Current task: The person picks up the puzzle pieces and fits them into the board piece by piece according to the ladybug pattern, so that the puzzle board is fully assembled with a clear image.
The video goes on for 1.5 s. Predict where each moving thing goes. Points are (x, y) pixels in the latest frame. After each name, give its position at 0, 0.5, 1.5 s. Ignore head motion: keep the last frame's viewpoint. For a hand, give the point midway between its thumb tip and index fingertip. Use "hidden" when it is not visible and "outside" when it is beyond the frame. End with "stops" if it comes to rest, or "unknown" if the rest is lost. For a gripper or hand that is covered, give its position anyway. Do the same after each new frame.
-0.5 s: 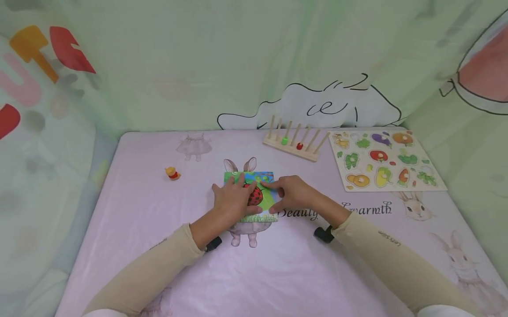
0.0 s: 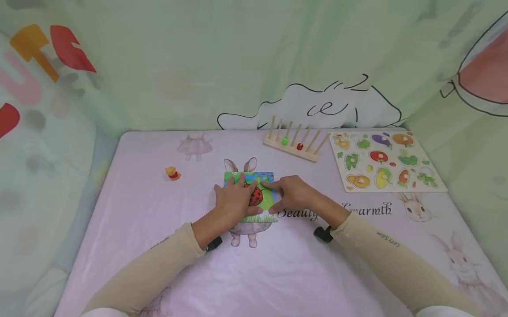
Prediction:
left hand: (272, 195) (269, 196) (251, 205)

